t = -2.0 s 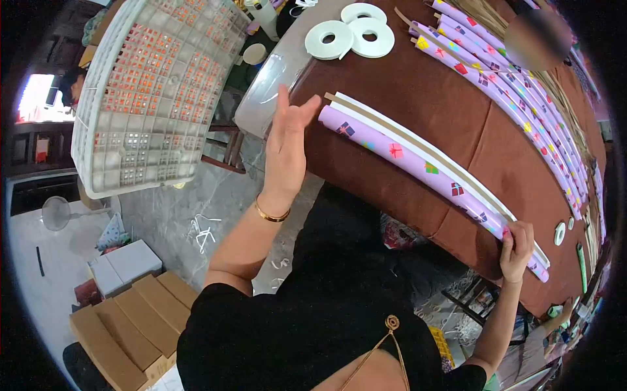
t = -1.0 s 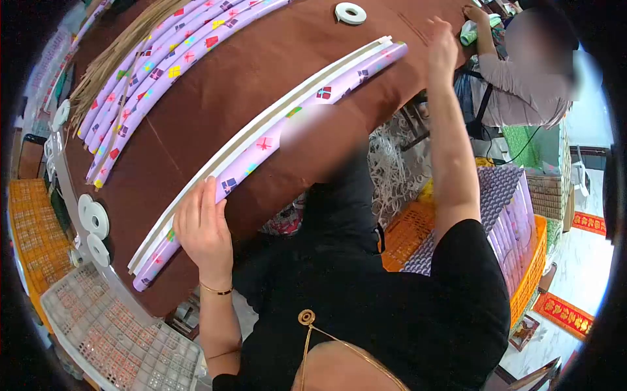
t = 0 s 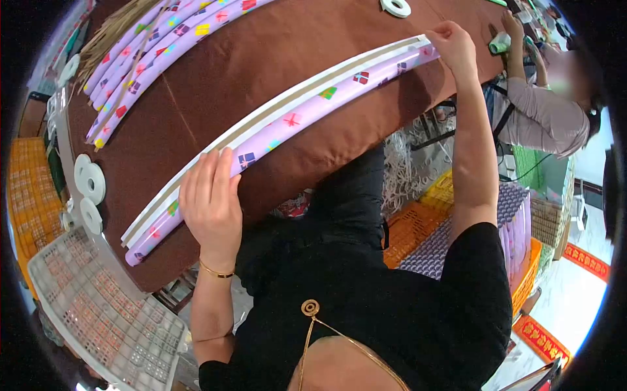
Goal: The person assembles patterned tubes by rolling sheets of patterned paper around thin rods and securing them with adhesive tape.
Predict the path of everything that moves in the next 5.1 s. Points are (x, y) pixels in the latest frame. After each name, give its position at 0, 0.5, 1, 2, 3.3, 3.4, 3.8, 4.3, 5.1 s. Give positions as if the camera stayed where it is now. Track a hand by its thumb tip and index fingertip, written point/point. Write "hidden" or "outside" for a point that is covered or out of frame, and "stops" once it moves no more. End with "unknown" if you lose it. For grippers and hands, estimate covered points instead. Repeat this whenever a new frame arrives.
purple patterned paper tube: (292, 121) (291, 119) (228, 168) (240, 170) (242, 168) (244, 167) (242, 169) (234, 172) (231, 170)
thin bamboo strip: (285, 105) (285, 102) (210, 154) (223, 156) (231, 154) (233, 153) (233, 155) (215, 167) hidden
left hand: (236, 174)/(228, 149) (233, 174)/(225, 149) (228, 181)/(222, 158) (231, 196)/(217, 177) (229, 195)/(217, 180) (230, 195)/(217, 180) (228, 195)/(216, 179) (229, 195)/(210, 179) (228, 192)/(204, 175)
right hand: (431, 31)/(435, 27) (423, 29)/(432, 28) (336, 97)/(326, 83) (312, 130)/(295, 113) (273, 168)/(260, 132) (287, 157)/(271, 123) (305, 110)/(297, 73) (306, 101)/(307, 99) (304, 83)/(302, 80)

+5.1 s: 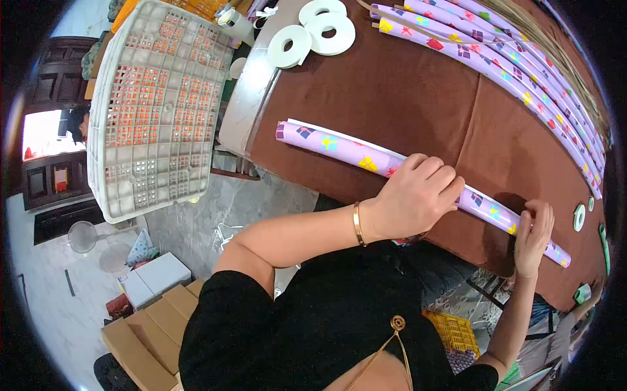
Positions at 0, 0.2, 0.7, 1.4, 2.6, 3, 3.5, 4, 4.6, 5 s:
purple patterned paper tube: (453, 194) (453, 192) (466, 182) (510, 229) (501, 224) (497, 222) (516, 226) (508, 230) (494, 240) (486, 247)
left hand: (447, 208)/(459, 185) (449, 207)/(460, 183) (455, 201)/(474, 169) (481, 234)/(478, 223) (473, 239)/(467, 231) (462, 245)/(463, 218) (467, 248)/(450, 226) (459, 257)/(437, 232) (426, 263)/(414, 240) (420, 264)/(407, 244)
right hand: (529, 212)/(530, 208) (529, 208)/(533, 198) (543, 187)/(551, 178) (510, 237)/(518, 203) (500, 228)/(506, 204) (486, 230)/(503, 200) (506, 231)/(515, 204) (522, 236)/(526, 209) (531, 243)/(532, 218) (544, 250)/(543, 222)

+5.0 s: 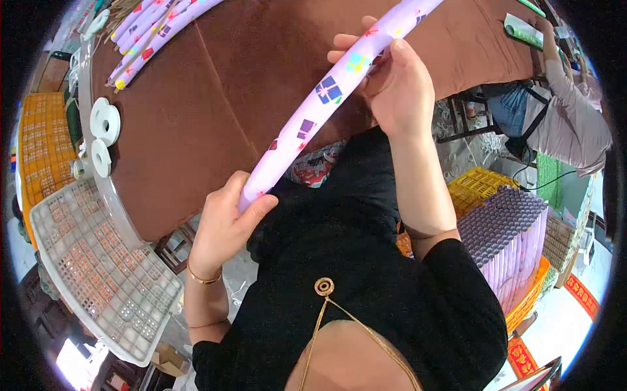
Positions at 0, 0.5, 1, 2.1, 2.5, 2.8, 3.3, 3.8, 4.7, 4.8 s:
purple patterned paper tube: (313, 115) (318, 112) (314, 116) (320, 122) (319, 106) (311, 98) (326, 96) (315, 113) (335, 96) (334, 96)
left hand: (275, 198)/(253, 194) (275, 197)/(252, 192) (272, 199)/(249, 196) (269, 206)/(252, 200) (277, 188)/(255, 183) (274, 175)/(260, 174) (275, 185)/(263, 179) (309, 132)/(313, 144) (306, 162)/(315, 143) (305, 163)/(314, 144)
right hand: (393, 38)/(361, 23) (392, 41)/(369, 23) (388, 43)/(371, 21) (434, 16)/(408, 9) (380, 31)/(360, 27) (311, 91)/(307, 66) (409, 29)/(369, 23) (372, 39)/(344, 41) (382, 31)/(372, 7) (370, 43)/(366, 10)

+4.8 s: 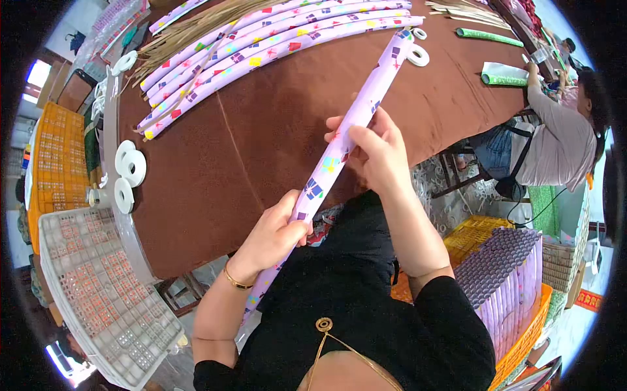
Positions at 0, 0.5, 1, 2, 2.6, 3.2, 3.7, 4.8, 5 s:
purple patterned paper tube: (327, 171) (325, 174) (322, 175) (325, 190) (330, 206) (332, 208) (332, 207) (344, 214) (347, 207)
left hand: (305, 223)/(313, 209) (304, 223)/(303, 206) (302, 222)/(298, 211) (322, 202)/(333, 205) (326, 217)/(340, 206) (328, 214)/(343, 204) (329, 209)/(343, 205) (321, 261)/(336, 241) (318, 252)/(331, 243)
right hand: (354, 128)/(353, 97) (347, 140)/(346, 105) (350, 139)/(343, 106) (347, 120)/(347, 109) (378, 104)/(354, 100) (377, 101)/(354, 99) (375, 99)/(354, 98) (412, 77)/(397, 78) (419, 75)/(404, 76)

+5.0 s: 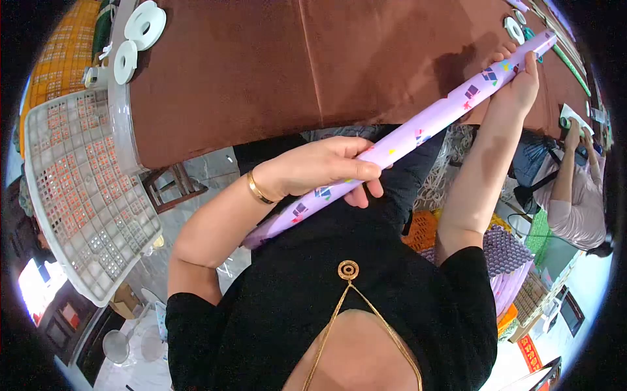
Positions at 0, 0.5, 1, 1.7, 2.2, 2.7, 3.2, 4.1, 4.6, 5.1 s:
purple patterned paper tube: (416, 132) (417, 127) (430, 126) (450, 118) (448, 122) (422, 59) (393, 70) (397, 106) (390, 101) (366, 89)
left hand: (381, 171)/(388, 166) (399, 158)/(409, 150) (391, 164)/(403, 157) (336, 198)/(361, 169) (279, 234)/(320, 149) (400, 103)/(390, 76) (371, 137)/(357, 119) (331, 185)/(322, 157) (325, 184)/(316, 157) (330, 161)/(318, 133)
right hand: (526, 50)/(509, 41) (512, 47)/(495, 33) (523, 49)/(506, 37) (546, 63)/(535, 56) (548, 69)/(537, 64) (462, 35)/(440, 12) (431, 30)/(426, 5) (521, 17)/(503, 5) (510, 17)/(492, 0) (442, 30)/(439, 8)

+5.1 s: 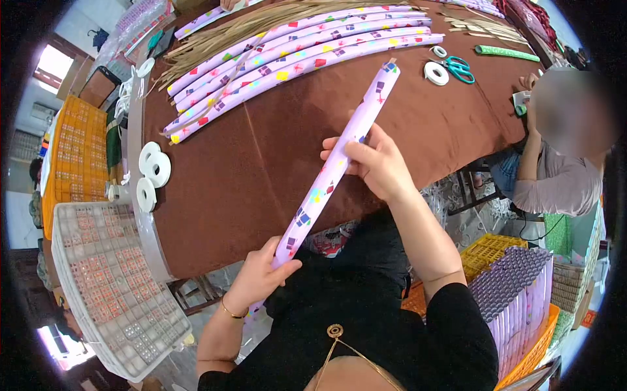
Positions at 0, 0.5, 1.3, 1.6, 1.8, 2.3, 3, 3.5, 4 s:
purple patterned paper tube: (309, 210) (305, 208) (310, 204) (311, 200) (310, 200) (233, 69) (308, 54) (311, 56) (322, 68)
left hand: (300, 264)/(291, 245) (299, 258)/(290, 238) (299, 251)/(285, 231) (301, 248)/(291, 229) (304, 246)/(291, 233) (247, 76)/(233, 64) (302, 50)/(298, 32) (308, 63)/(308, 47) (315, 78)/(315, 57)
right hand: (347, 143)/(348, 116) (336, 160)/(343, 122) (343, 163)/(344, 123) (328, 178)/(333, 136) (331, 179)/(332, 136) (384, 152)/(382, 134) (454, 223)/(456, 215) (445, 365)/(446, 363) (430, 362)/(438, 357)

